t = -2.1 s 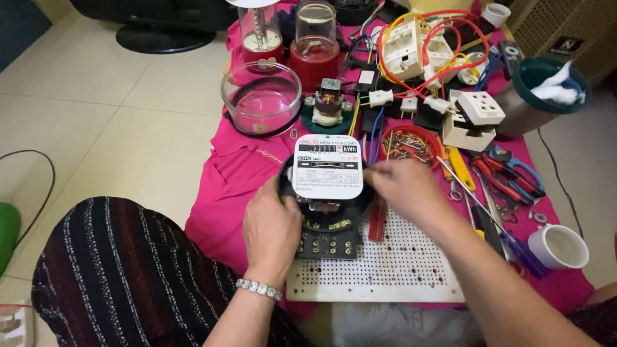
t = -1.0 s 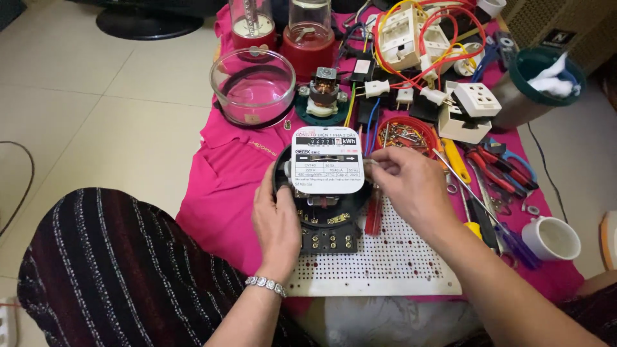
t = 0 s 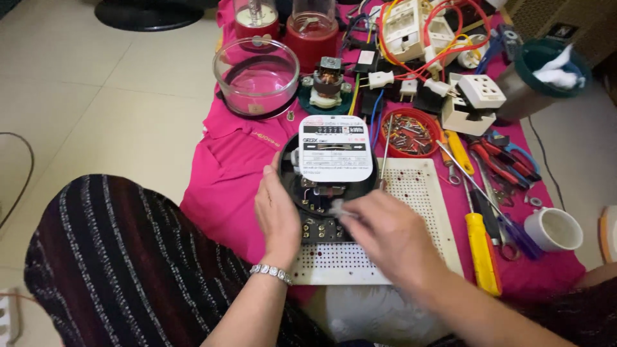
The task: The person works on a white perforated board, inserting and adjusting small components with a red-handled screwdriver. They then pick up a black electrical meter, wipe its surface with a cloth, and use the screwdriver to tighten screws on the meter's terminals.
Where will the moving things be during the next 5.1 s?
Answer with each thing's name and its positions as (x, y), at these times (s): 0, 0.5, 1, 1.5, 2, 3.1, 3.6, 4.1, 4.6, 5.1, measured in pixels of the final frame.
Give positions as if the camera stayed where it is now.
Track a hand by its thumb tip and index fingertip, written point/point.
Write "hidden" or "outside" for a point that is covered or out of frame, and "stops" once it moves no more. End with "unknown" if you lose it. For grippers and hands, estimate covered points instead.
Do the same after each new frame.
black electric meter with white faceplate: (330, 173) (335, 174) (332, 174) (333, 183) (336, 180) (337, 185) (341, 185) stops
small grey wad of cloth: (337, 208) (320, 207) (344, 209) (388, 183) hidden (382, 150) (385, 174) (384, 181) (384, 188) (344, 227)
left hand: (268, 171)/(280, 154) (258, 172)/(286, 161) (289, 172)/(281, 152) (295, 163)/(299, 144) (293, 164)/(298, 144) (295, 169)/(299, 150) (299, 172)/(302, 153) (298, 175)/(301, 158) stops
right hand: (346, 221)/(345, 211) (328, 222)/(323, 209) (356, 225)/(345, 206) (383, 188)/(380, 173) (372, 151)/(373, 139) (387, 154)/(388, 147) (399, 179)/(395, 176) (388, 195)/(386, 196) (391, 197)/(388, 195) (346, 237)/(342, 225)

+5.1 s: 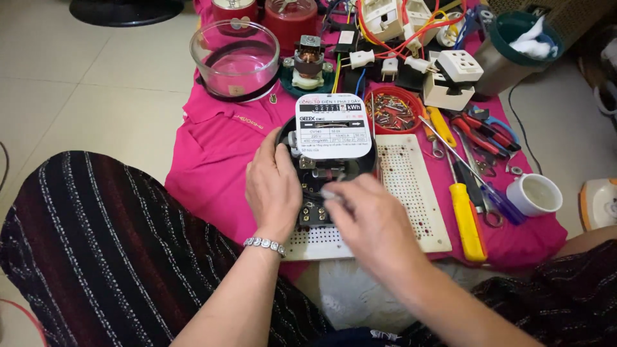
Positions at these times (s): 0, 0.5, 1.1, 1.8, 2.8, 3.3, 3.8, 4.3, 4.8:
small grey wad of cloth: (330, 194) (368, 162) (350, 209) (380, 193) (367, 198) (374, 196) (376, 199) (378, 203) (350, 209)
right hand: (332, 203)/(328, 193) (384, 171)/(375, 159) (349, 213)/(348, 205) (388, 196)/(384, 189) (366, 203)/(363, 194) (378, 202)/(375, 198) (375, 210)/(364, 202) (377, 210)/(367, 204) (381, 221)/(374, 216)

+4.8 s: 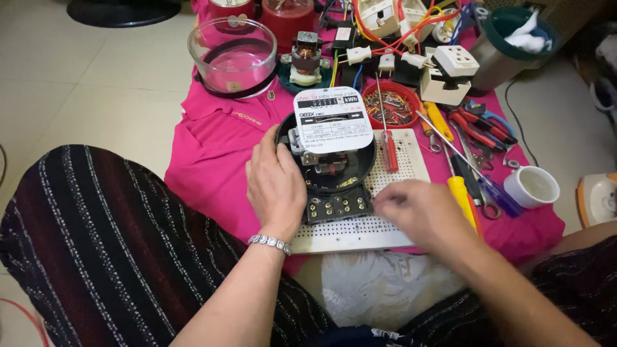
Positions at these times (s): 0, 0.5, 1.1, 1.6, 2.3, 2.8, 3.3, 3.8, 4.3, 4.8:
small grey wad of cloth: (350, 202) (318, 208) (317, 204) (330, 209) (353, 201) (326, 217) (305, 207) (315, 221) (340, 207) (355, 196)
right hand: (381, 214)/(374, 209) (321, 213)/(318, 206) (322, 212)/(322, 207) (337, 215)/(337, 210) (349, 207)/(351, 199) (327, 228)/(325, 208) (312, 210)/(311, 202) (320, 225)/(317, 218) (350, 209)/(348, 203) (360, 199)/(368, 199)

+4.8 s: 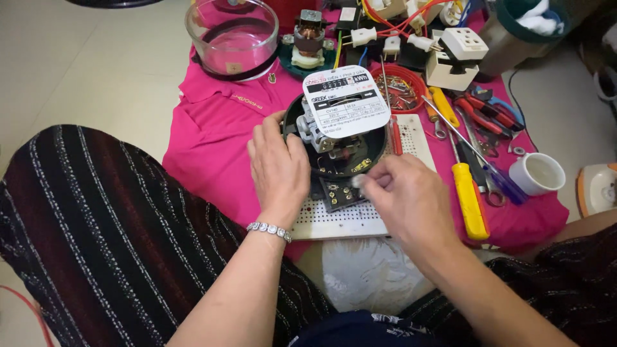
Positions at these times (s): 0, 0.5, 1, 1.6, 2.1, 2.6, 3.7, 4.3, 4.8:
small grey wad of cloth: (359, 181) (370, 177) (295, 170) (330, 155) (322, 171) (297, 106) (291, 114) (291, 121) (306, 167)
left hand: (292, 139)/(287, 117) (288, 132)/(286, 116) (279, 128)/(287, 108) (332, 169)/(327, 142) (321, 175)/(317, 163) (298, 109)/(296, 104) (292, 118)/(287, 115) (293, 122)/(286, 122) (309, 173)/(297, 177)
right hand: (363, 184)/(372, 184) (379, 181)/(384, 179) (302, 172)/(295, 167) (341, 167)/(350, 155) (381, 145)/(400, 119) (385, 157)/(390, 121) (383, 157)/(385, 122) stops

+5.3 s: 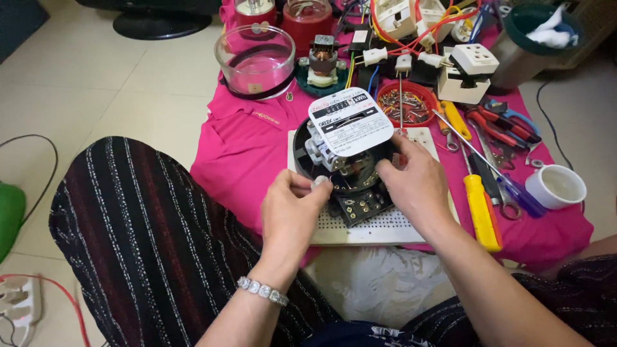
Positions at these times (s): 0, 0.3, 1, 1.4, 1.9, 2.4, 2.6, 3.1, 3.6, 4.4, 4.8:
small grey wad of cloth: (322, 182) (297, 162) (291, 138) (309, 182) (366, 184) (388, 162) (386, 158) (382, 159) (384, 149) stops
left hand: (328, 187)/(313, 192) (302, 168)/(294, 171) (293, 144)/(287, 142) (310, 183)/(308, 188) (365, 193)/(358, 184) (368, 200)/(368, 176) (365, 196)/(369, 182) (366, 190)/(370, 186) (360, 197)/(365, 185) stops
right hand: (382, 167)/(387, 137) (380, 168)/(386, 135) (379, 168)/(387, 136) (382, 167)/(393, 138) (381, 188)/(368, 185) (390, 167)/(394, 157) (387, 164)/(388, 156) (388, 166)/(388, 156) (393, 154)/(394, 152) (393, 132)/(389, 133) (388, 158)/(394, 165)

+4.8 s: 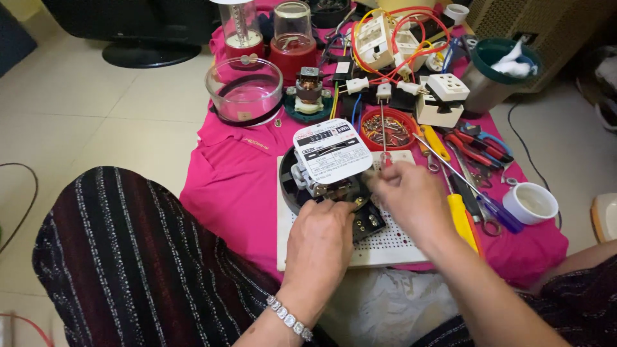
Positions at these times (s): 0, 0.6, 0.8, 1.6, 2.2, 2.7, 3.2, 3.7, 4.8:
small grey wad of cloth: (371, 176) hidden hidden hidden (352, 202) (395, 152) (397, 162) (403, 161) (390, 162)
left hand: (347, 220)/(351, 208) (344, 221)/(338, 202) (344, 221)/(335, 205) (348, 219)/(338, 215) (348, 220)/(337, 216) (344, 222)/(336, 214) (397, 254)/(368, 184) (344, 244)/(341, 206) (359, 253)/(350, 199)
right hand: (373, 182)/(380, 187) (364, 191)/(363, 186) (367, 190)/(359, 180) (361, 177)/(371, 165) (351, 186)/(367, 164) (414, 141)/(411, 133) (416, 154)/(409, 150) (418, 156)/(411, 145) (397, 152)/(399, 154)

